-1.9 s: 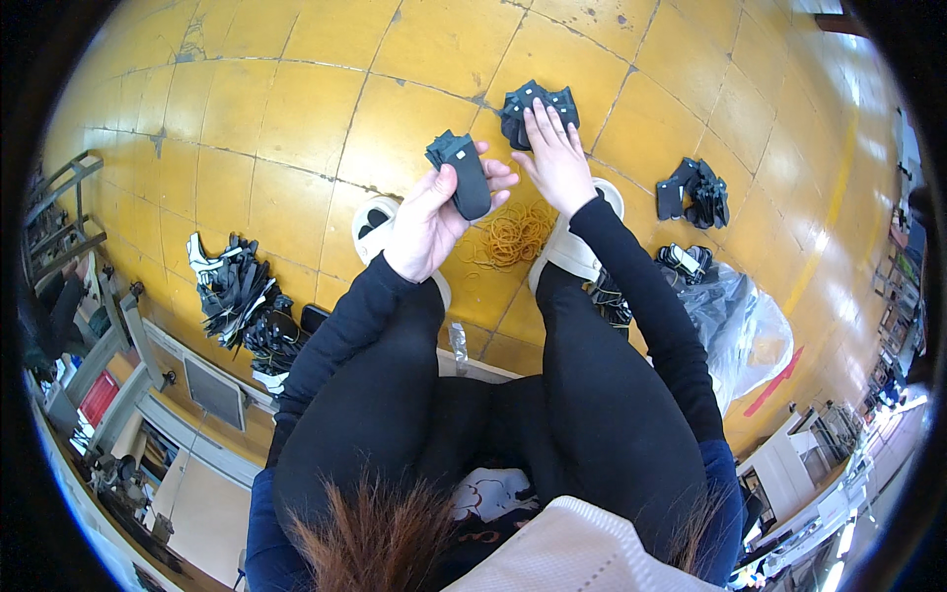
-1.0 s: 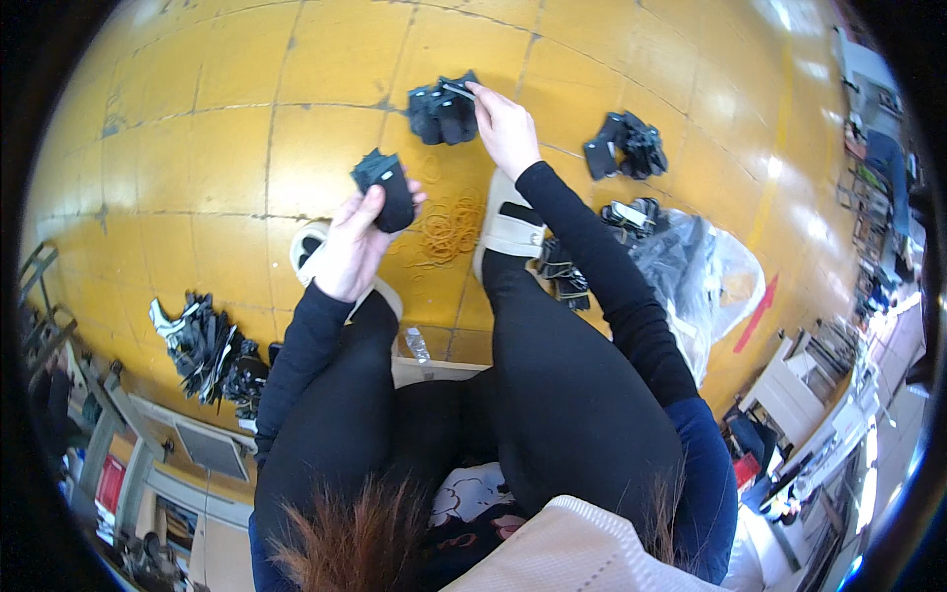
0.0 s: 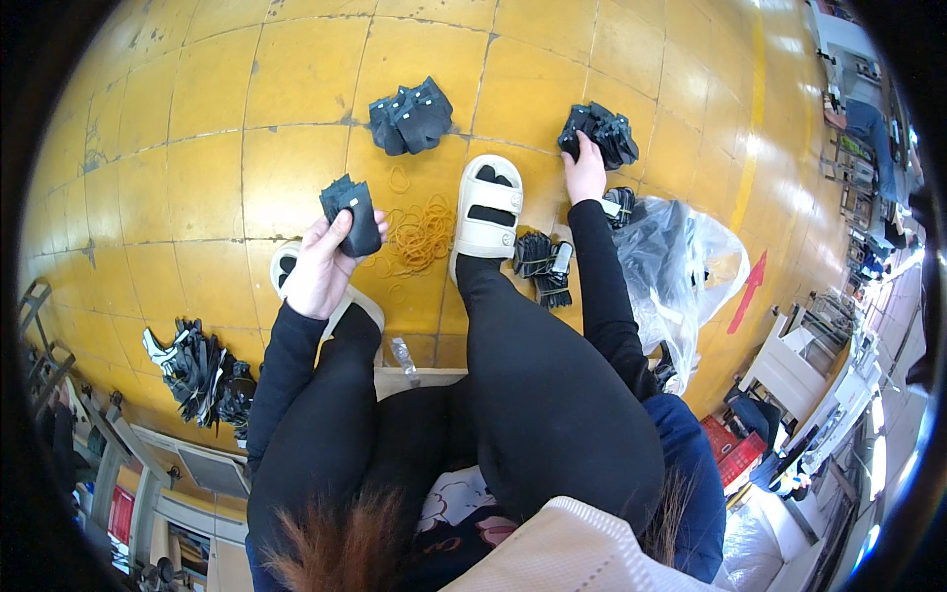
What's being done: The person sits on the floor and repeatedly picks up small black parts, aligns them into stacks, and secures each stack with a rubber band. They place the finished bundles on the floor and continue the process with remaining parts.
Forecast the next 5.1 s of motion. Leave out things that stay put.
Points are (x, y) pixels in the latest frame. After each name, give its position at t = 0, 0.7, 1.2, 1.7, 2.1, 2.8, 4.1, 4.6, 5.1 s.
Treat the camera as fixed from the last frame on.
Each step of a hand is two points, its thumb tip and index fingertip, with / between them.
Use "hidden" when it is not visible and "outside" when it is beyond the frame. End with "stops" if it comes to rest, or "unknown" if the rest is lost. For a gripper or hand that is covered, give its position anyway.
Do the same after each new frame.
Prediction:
stack of black fabric tabs: (351, 215) (179, 335) (241, 268) (483, 158) (515, 152) (510, 164) (481, 186) (483, 168) (382, 155)
few black fabric tabs: hidden hidden hidden hidden hidden hidden hidden (533, 211) (421, 121)
left hand: (340, 212)/(360, 201) (172, 325)/(183, 317) (238, 258)/(253, 253) (482, 152)/(487, 143) (516, 153)/(521, 143) (507, 173)/(515, 155) (498, 179)/(502, 179) (489, 153)/(495, 149) (382, 149)/(384, 135)
right hand: (564, 155)/(580, 132) (574, 151)/(581, 139) (590, 159)/(610, 138) (560, 165)/(589, 142) (536, 167)/(550, 143) (541, 195)/(559, 181) (520, 218)/(515, 205) (530, 207)/(544, 201) (434, 129)/(434, 96)

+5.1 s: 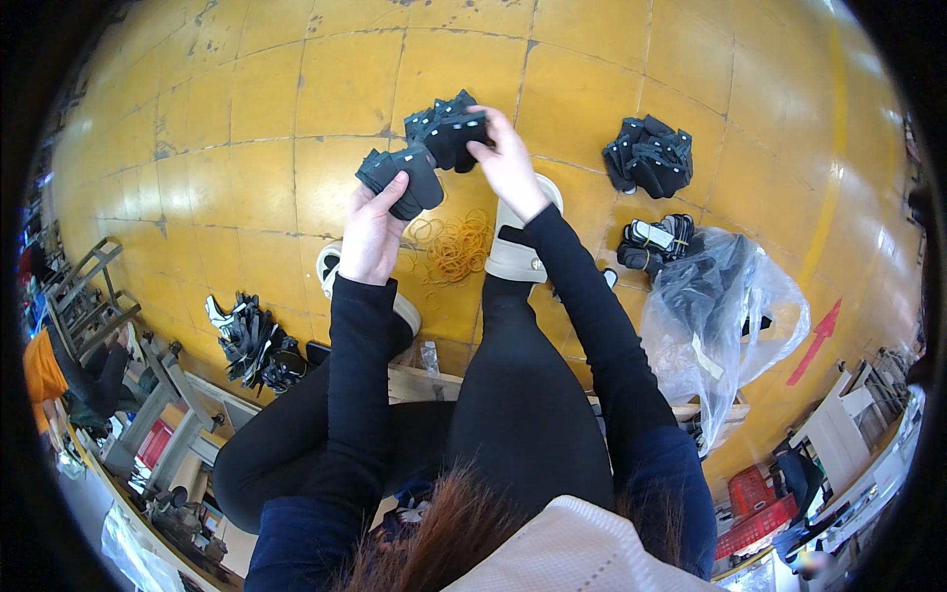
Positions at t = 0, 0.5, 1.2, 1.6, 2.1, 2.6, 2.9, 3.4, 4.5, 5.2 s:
stack of black fabric tabs: (402, 178) (412, 188) (476, 193) (475, 199) (465, 199) (453, 188) (440, 190) (490, 204) (452, 206) (416, 179)
few black fabric tabs: hidden hidden hidden hidden (506, 203) (518, 209) (653, 166) hidden hidden hidden
left hand: (400, 173)/(406, 158) (418, 181)/(415, 166) (470, 190)/(479, 180) (448, 184)/(470, 175) (473, 206)/(473, 194) (471, 189)/(469, 175) (444, 184)/(452, 166) (476, 187)/(496, 173) (419, 175)/(452, 169) (407, 171)/(412, 161)
right hand: (470, 146)/(468, 112) (468, 129)/(474, 108) (492, 200)/(502, 187) (500, 198)/(510, 188) (493, 222)/(493, 177) (505, 210)/(510, 189) (652, 164)/(663, 149) (514, 189)/(508, 169) (462, 207)/(467, 190) (432, 150)/(427, 135)

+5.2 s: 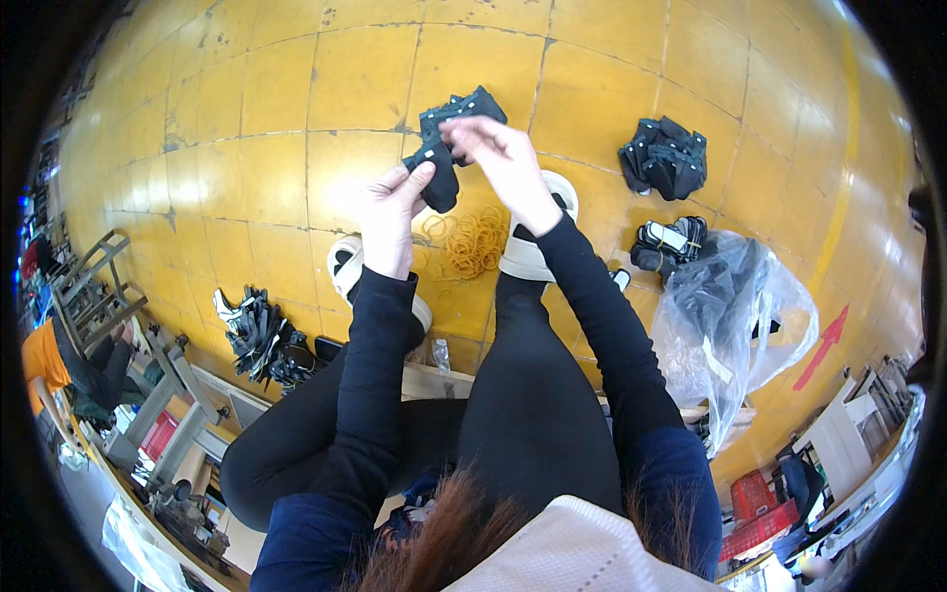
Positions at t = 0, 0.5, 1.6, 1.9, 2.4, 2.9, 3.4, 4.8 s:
stack of black fabric tabs: (434, 175) (486, 178) (673, 169) hidden hidden hidden hidden hidden
thick bundle of black fabric tabs: (620, 280) (620, 280) (620, 280) (624, 293) (605, 269) (580, 240) (579, 236) (631, 244)
yellow rubber band: hidden hidden hidden hidden (576, 270) (552, 234) hidden (559, 245)
left hand: (425, 166)/(429, 156) (463, 177)/(474, 170) (450, 177)/(463, 164) (470, 184)/(481, 174) (564, 289)/(570, 224) (544, 258)/(538, 226) (537, 253)/(554, 230) (562, 271)/(549, 224)
right hand: (450, 145)/(445, 130) (500, 180)/(499, 162) (682, 185)/(702, 174) (594, 298)/(610, 266) (610, 265)/(595, 249) (569, 254)/(575, 249) (562, 257)/(567, 255) (635, 205)/(631, 212)

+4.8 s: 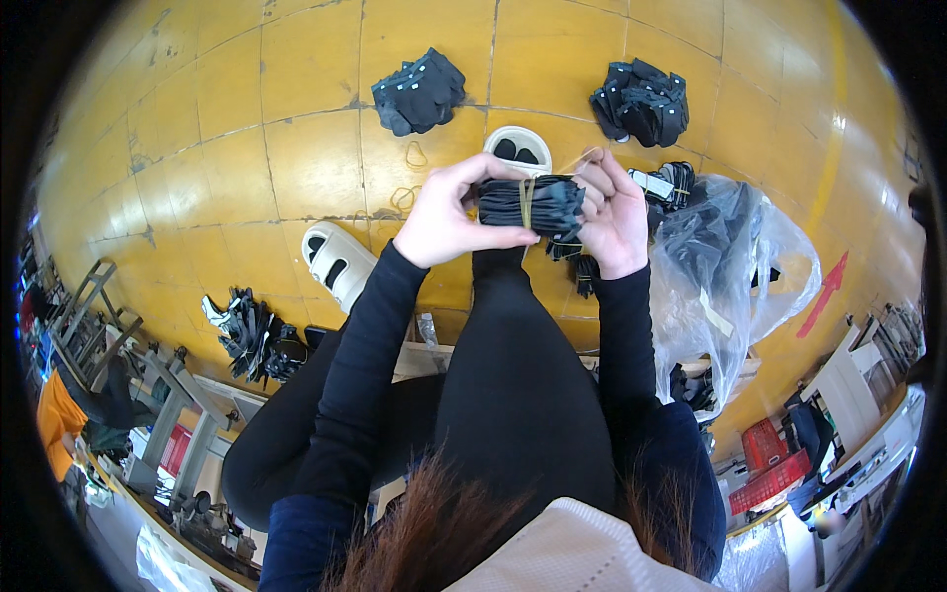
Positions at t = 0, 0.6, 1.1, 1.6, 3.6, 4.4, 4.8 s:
thick bundle of black fabric tabs: (530, 206) (484, 159) (506, 166) (538, 184) (446, 181) (449, 181) (453, 176)
yellow rubber band: (527, 204) (515, 197) (507, 166) (582, 137) hidden hidden hidden
left hand: (532, 233)/(512, 183) (453, 143)/(470, 157) (494, 160)/(480, 174) (518, 174)/(520, 194) (454, 196)/(470, 149) (461, 190)/(475, 145) (464, 164)/(469, 150)
right hand: (608, 153)/(603, 161) (562, 267)/(568, 267) (526, 193)/(535, 185) (599, 138)/(608, 134) (493, 225)/(501, 198) (513, 221)/(511, 217) (511, 208)/(517, 201)

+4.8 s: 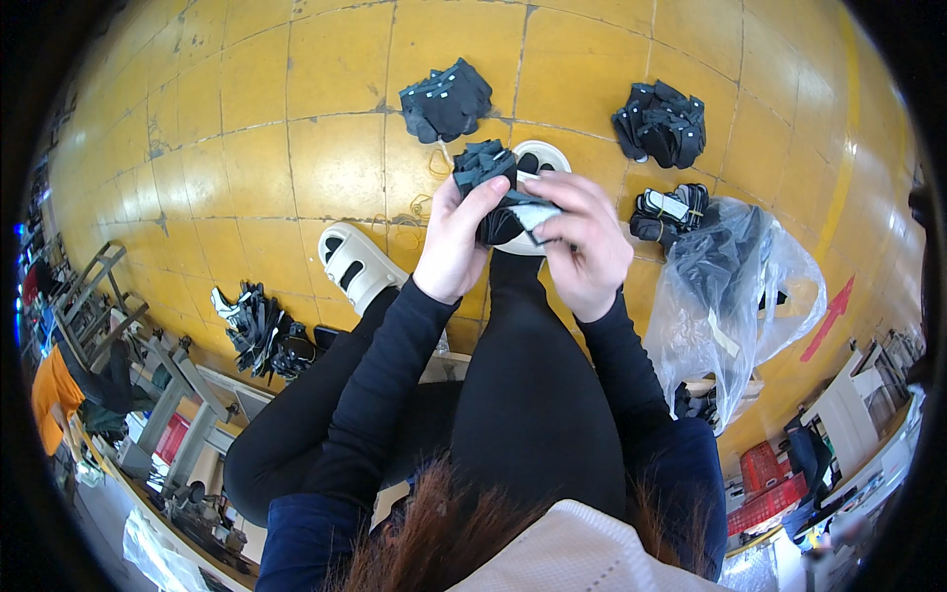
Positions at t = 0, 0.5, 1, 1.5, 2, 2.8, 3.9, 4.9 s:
thick bundle of black fabric tabs: (487, 186) (389, 155) (434, 157) (454, 159) (442, 158) (455, 170) (464, 159) (454, 161)
left hand: (494, 175)/(498, 162) (356, 141)/(390, 131) (430, 152)/(444, 132) (469, 170)/(469, 133) (475, 167)/(473, 132) (482, 189)/(469, 145) (472, 163)/(474, 134) (478, 173)/(468, 137)
right hand: (537, 221)/(545, 215) (448, 104)/(433, 83) (456, 177)/(466, 144) (486, 187)/(490, 149) (490, 185)/(491, 167) (513, 190)/(515, 186) (509, 181)/(511, 147) (498, 186)/(504, 159)

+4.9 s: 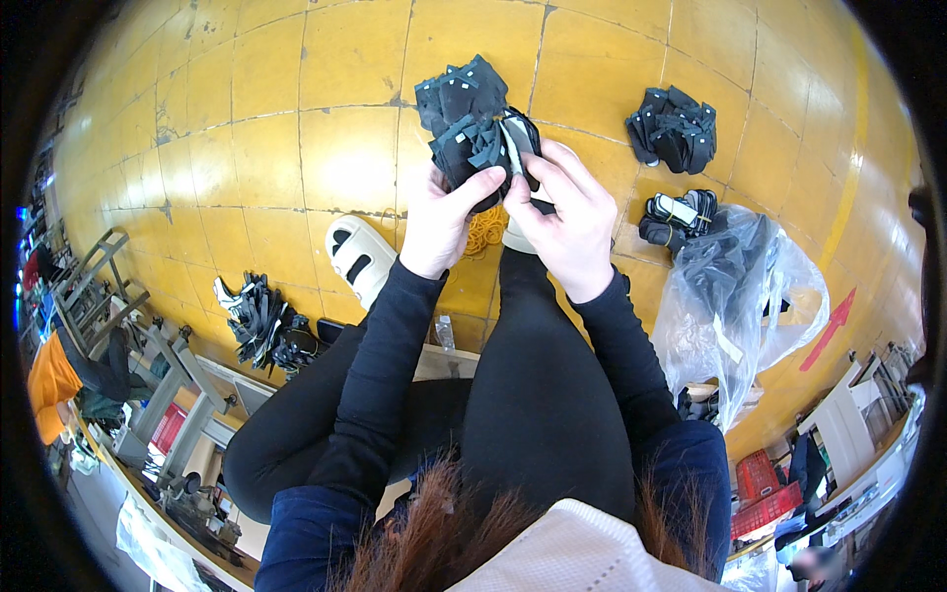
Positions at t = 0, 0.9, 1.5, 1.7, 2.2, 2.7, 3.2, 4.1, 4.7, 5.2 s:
thick bundle of black fabric tabs: (472, 157) (468, 158) (476, 160) (471, 156) (472, 159) (408, 135) (396, 137) (450, 154) (468, 158) (466, 155)
small stack of white-backed black tabs: (519, 144) (522, 143) (539, 145) (531, 141) (539, 144) (538, 122) (501, 76) (514, 78) stops
few white-backed black tabs: hidden hidden hidden hidden hidden hidden hidden (506, 140) (523, 150) (521, 145)
left hand: (495, 170)/(486, 134) (492, 170)/(486, 138) (493, 169)/(490, 142) (497, 177)/(492, 148) (504, 185)/(498, 147) (426, 147)/(421, 109) (411, 141)/(411, 114) (480, 176)/(466, 133) (482, 167)/(476, 135) (482, 161)/(477, 132)
right hand: (515, 184)/(522, 157) (512, 192)/(520, 159) (540, 172)/(539, 148) (522, 186)/(523, 157) (537, 173)/(535, 149) (542, 133)/(539, 97) (523, 99)/(514, 75) (505, 165)/(502, 140) (526, 164)/(547, 116) (525, 180)/(528, 126)

